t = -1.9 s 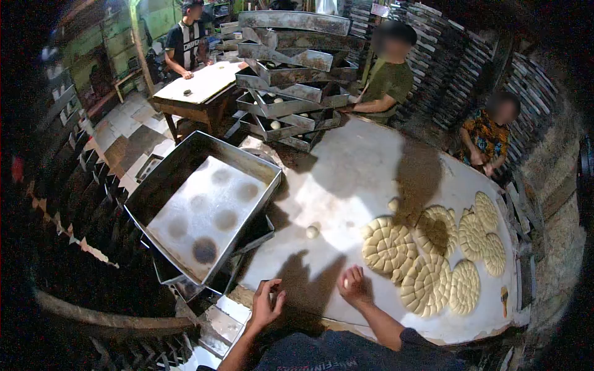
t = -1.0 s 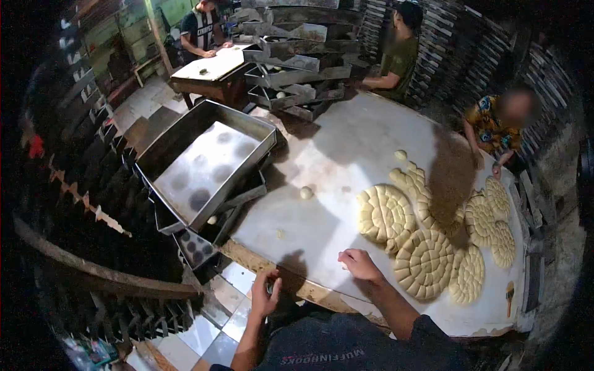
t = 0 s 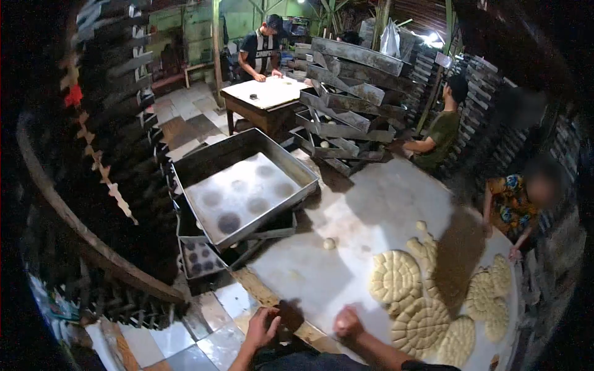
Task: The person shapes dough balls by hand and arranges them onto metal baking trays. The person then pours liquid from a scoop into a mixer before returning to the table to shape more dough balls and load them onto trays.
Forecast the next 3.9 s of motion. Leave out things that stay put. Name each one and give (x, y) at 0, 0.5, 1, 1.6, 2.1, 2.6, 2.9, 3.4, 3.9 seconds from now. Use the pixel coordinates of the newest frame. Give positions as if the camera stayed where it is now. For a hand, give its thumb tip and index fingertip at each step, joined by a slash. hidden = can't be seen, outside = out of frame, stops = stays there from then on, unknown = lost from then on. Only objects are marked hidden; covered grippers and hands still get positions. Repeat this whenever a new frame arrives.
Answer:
small pale dough ball: (342, 325) (347, 322) (345, 314) (344, 312) (330, 311) (298, 274) (295, 252) (221, 214) (228, 220)
left hand: (278, 316)/(275, 309) (288, 308)/(287, 302) (294, 307)/(293, 301) (326, 320)/(323, 300) (333, 312)/(332, 304) (246, 306)/(244, 302) (216, 320)/(210, 319) (199, 304)/(200, 306) (196, 314)/(197, 315)
right hand: (335, 321)/(337, 320) (342, 317)/(342, 316) (337, 318)/(348, 303) (364, 328)/(372, 312) (337, 320)/(343, 305) (303, 277)/(298, 267) (296, 254)/(295, 239) (224, 218)/(218, 205) (315, 174)/(317, 171)

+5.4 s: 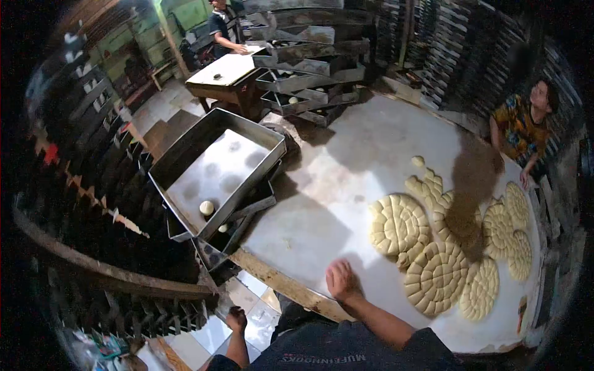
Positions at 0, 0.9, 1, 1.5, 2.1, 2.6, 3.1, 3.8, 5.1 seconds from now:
small pale dough ball: (337, 277) (340, 272) (341, 272) (289, 251) (232, 198) (229, 179) stops
small pale dough ball: hidden hidden hidden hidden hidden hidden hidden (369, 203) (337, 250)
left hand: (241, 307)/(239, 306) (342, 273)/(338, 259) (343, 276)/(342, 262) (273, 270)/(270, 257) (223, 276)/(223, 267) (210, 278)/(208, 273) (290, 274)/(293, 265) (381, 203)/(374, 201) (347, 251)/(345, 238)
right hand: (331, 271)/(332, 268) (356, 274)/(361, 251) (361, 278)/(363, 256) (292, 254)/(290, 242) (230, 210)/(232, 194) (236, 180)/(228, 168) (356, 274)/(358, 270) (383, 291)/(387, 289) (369, 282)/(377, 277)

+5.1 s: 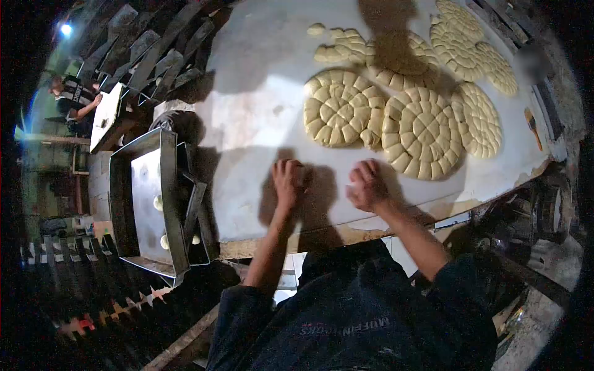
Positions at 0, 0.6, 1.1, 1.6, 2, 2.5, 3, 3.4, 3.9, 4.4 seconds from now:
small pale dough ball: (358, 188) (346, 210) (355, 201) (356, 191) (342, 196) (299, 202) (312, 184) (310, 175) (316, 206) (316, 196)
small pale dough ball: (295, 176) (315, 190) (311, 199) (298, 195) (311, 183) (264, 143) stops
left hand: (304, 171)/(294, 159) (319, 186)/(318, 174) (321, 199)/(318, 185) (309, 184)/(307, 174) (314, 184)/(318, 170) (253, 134)/(255, 125) (243, 234)/(237, 224) (226, 249)/(221, 241) (248, 251)/(247, 246) (289, 234)/(275, 228)
right hand: (348, 187)/(353, 177) (339, 208)/(340, 200) (350, 208)/(350, 202) (350, 189)/(350, 185) (336, 198)/(333, 190) (296, 203)/(297, 191) (302, 179)/(303, 175) (303, 167)/(302, 165) (308, 202)/(310, 202) (327, 211)/(315, 181)

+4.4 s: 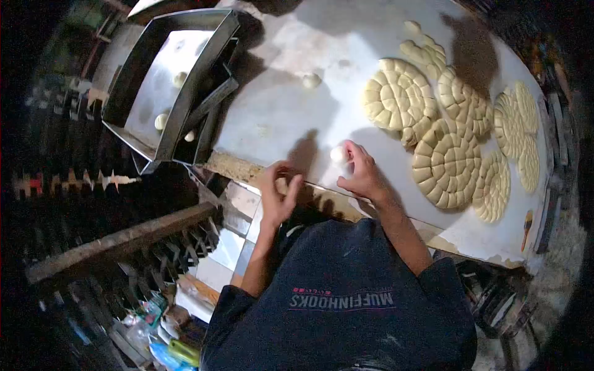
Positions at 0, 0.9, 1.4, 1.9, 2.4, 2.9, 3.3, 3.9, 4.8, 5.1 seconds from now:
small pale dough ball: (340, 155) (277, 161) (251, 121) (141, 79) (158, 79) stops
small pale dough ball: (311, 81) (311, 81) (311, 81) (312, 85) (314, 90) (315, 95) (350, 166) (326, 154) (333, 171) (339, 167)
left hand: (297, 175)/(287, 162) (267, 165)/(266, 153) (212, 200)/(210, 193) (212, 198)/(210, 198) (236, 238)/(240, 239) (211, 199)/(214, 199) (265, 225)/(264, 219) (266, 240)/(268, 239) (234, 199)/(230, 199) (286, 173)/(275, 164)
right hand: (342, 174)/(346, 142) (282, 166)/(277, 148) (255, 123)/(249, 109) (141, 86)/(139, 76) outside (304, 93)/(307, 92) (345, 161)/(349, 157) (316, 145)/(319, 141) (322, 175)/(326, 157) (342, 176)/(344, 147)

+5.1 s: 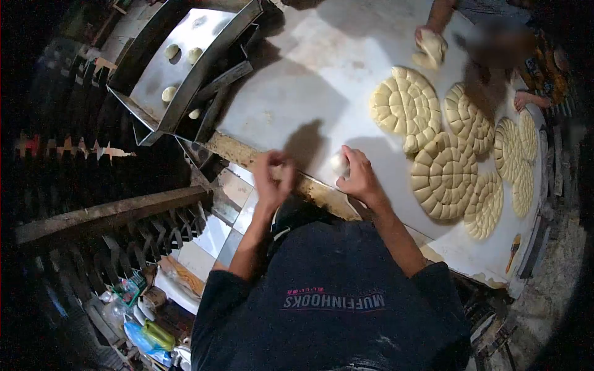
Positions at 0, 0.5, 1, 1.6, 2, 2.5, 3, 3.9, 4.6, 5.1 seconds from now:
small pale dough ball: (340, 164) (323, 161) (261, 118) (145, 87) (144, 86) (150, 83) stops
small pale dough ball: hidden hidden hidden hidden hidden hidden (367, 102) (335, 119) (293, 158) (307, 158)
left hand: (289, 162)/(279, 151) (329, 156)/(330, 151) (223, 161)/(217, 153) (183, 169)/(180, 168) (201, 205)/(200, 206) (212, 194)/(218, 188) (382, 99)/(368, 88) (344, 119)/(321, 105) (300, 151)/(304, 145) (321, 162)/(331, 157)
right hand: (342, 173)/(348, 145) (338, 173)/(337, 150) (263, 122)/(259, 106) (147, 103)/(147, 80) (150, 88)/(142, 78) (173, 68)/(164, 57) (387, 185)/(393, 179) (375, 183)/(381, 185) (378, 195)/(382, 195) (376, 191)/(380, 185)

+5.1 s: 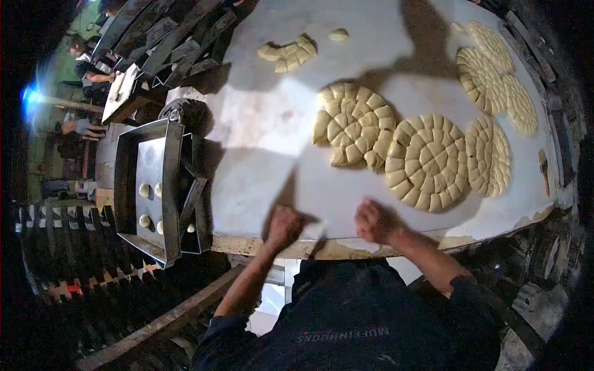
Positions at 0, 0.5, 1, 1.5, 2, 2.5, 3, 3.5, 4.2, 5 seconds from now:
small pale dough ball: (368, 221) (355, 196) (342, 187) (327, 220) (291, 217) (304, 205) (301, 179) (307, 214) (291, 215) (232, 218)
small pale dough ball: (291, 223) (280, 191) (286, 171) (265, 163) (258, 156) stops
left hand: (301, 222)/(307, 213) (298, 186)/(299, 177) (294, 164)/(295, 155) (260, 168)/(256, 156) (236, 221)/(232, 206) (227, 230)/(225, 216) (244, 247)/(238, 239) (259, 263)/(253, 256) (297, 216)/(281, 202) (235, 266)/(234, 258)
right hand: (359, 223)/(360, 216) (345, 198)/(347, 193) (336, 185)/(339, 181) (325, 214)/(326, 212) (288, 209)/(290, 204) (301, 199)/(299, 196) (293, 170)/(293, 166) (299, 215)/(302, 212) (320, 211)/(308, 187) (236, 219)/(225, 211)

